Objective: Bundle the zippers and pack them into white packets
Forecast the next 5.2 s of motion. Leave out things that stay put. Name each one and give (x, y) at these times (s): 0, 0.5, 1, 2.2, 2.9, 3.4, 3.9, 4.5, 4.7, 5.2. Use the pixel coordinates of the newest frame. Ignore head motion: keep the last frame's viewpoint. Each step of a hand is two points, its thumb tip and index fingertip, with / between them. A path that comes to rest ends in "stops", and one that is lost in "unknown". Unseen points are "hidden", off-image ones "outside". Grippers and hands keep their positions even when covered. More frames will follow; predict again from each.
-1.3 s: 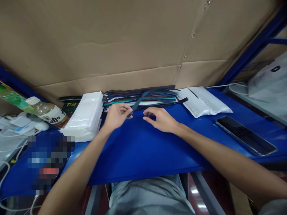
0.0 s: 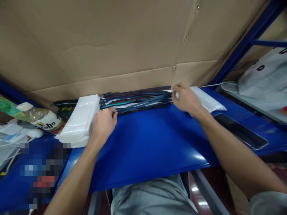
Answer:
dark grey zipper: (143, 102) (144, 109) (145, 120) (144, 116) stops
brown zipper: hidden hidden hidden hidden (142, 91) (141, 92) (169, 105) (147, 98) (143, 101) (147, 116)
left hand: (118, 113)/(119, 114) (138, 121)/(135, 113) (143, 123)/(143, 125) unknown
right hand: (173, 95)/(171, 97) (165, 108)/(164, 108) (147, 122)/(147, 118) (155, 117)/(147, 116) (152, 121)/(145, 118) (152, 121)/(145, 118) (144, 119)/(145, 123) (182, 92)/(179, 95) (175, 99)/(175, 101) (150, 118)/(152, 114)

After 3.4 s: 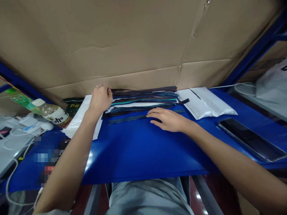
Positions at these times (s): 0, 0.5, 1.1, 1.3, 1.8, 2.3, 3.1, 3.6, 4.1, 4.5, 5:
brown zipper: (143, 91) (170, 106) (149, 99) (145, 101) (147, 116) (147, 114) (149, 103) (146, 115) stops
left hand: (111, 91)/(113, 93) (145, 116)/(143, 122) (114, 105)/(111, 108) (116, 105)/(111, 102) (149, 122)/(145, 123) (147, 120)/(146, 121) (113, 111)/(111, 113) (109, 123)/(106, 124) (112, 96)/(112, 93) (115, 93)/(115, 93) (130, 102)/(129, 103)
right hand: (152, 121)/(146, 118) (144, 119)/(145, 123) (186, 94)/(183, 96) (178, 100)/(178, 102) (150, 118)/(152, 115) (148, 118)/(151, 114) (183, 99)/(185, 96) (181, 108)/(183, 105) (171, 103)/(176, 104) (164, 108)/(170, 109) (153, 114)/(153, 110)

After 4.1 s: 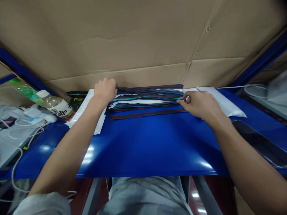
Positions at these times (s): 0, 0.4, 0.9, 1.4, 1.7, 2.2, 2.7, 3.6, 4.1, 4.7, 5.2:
brown zipper: (150, 87) (151, 87) (156, 89) (162, 98) (162, 97) (152, 99) (150, 105) (154, 98) (148, 113) stops
left hand: (116, 91)/(116, 89) (119, 89)/(119, 89) (134, 98)/(133, 99) (150, 113)/(148, 114) (151, 112)/(148, 113) (126, 103)/(126, 104) (139, 110)/(138, 109) unknown
right hand: (177, 102)/(181, 103) (169, 106)/(175, 107) (158, 112)/(157, 108) (151, 114)/(150, 117) (151, 113)/(152, 117) (181, 95)/(180, 98) (166, 106)/(166, 106) (196, 96)/(197, 93) unknown

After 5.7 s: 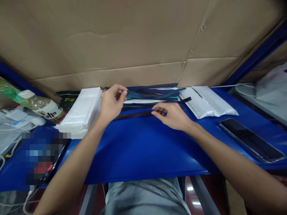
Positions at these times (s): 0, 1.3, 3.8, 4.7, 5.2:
dark grey zipper: (155, 95) (148, 94) (143, 114) stops
left hand: (126, 92)/(126, 92) (110, 96)/(110, 97) (107, 118)/(102, 119) (115, 113)/(105, 118) (109, 102)/(106, 99)
right hand: (153, 113)/(153, 112) (189, 91)/(186, 94) (186, 104)/(183, 104) (183, 102)/(183, 103) (175, 104)/(179, 107)

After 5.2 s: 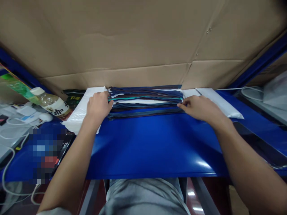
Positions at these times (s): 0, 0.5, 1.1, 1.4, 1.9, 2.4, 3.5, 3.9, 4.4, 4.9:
navy blue zipper: (146, 88) (148, 87) (145, 83) (168, 102) (179, 101) (151, 95) (150, 108) (153, 103) (148, 111) (146, 112)
left hand: (113, 101)/(111, 98) (114, 89)/(114, 88) (117, 77)/(118, 76) (141, 105)/(140, 105) (148, 113)/(148, 114) (110, 98)/(110, 96) (137, 110)/(136, 112) unknown
right hand: (178, 105)/(183, 108) (166, 112)/(170, 114) (164, 110)/(167, 113) (153, 112)/(152, 114) (152, 112)/(153, 116) (192, 94)/(190, 96) (161, 110)/(160, 107) (201, 99)/(200, 98) (188, 105)/(189, 103) (178, 103)/(180, 104)

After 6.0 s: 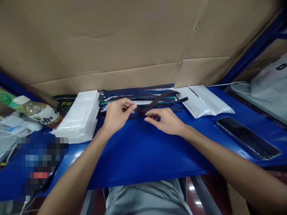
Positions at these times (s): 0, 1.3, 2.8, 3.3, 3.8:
brown zipper: (155, 102) (140, 97) (146, 110) (145, 109) (142, 114)
left hand: (136, 105)/(135, 107) (101, 103)/(102, 100) (136, 115)/(136, 118) (105, 117)/(101, 119) (107, 111)/(101, 113)
right hand: (146, 119)/(145, 118) (177, 95)/(179, 98) (153, 109)/(154, 107) (186, 100)/(186, 97) (178, 98)/(185, 98)

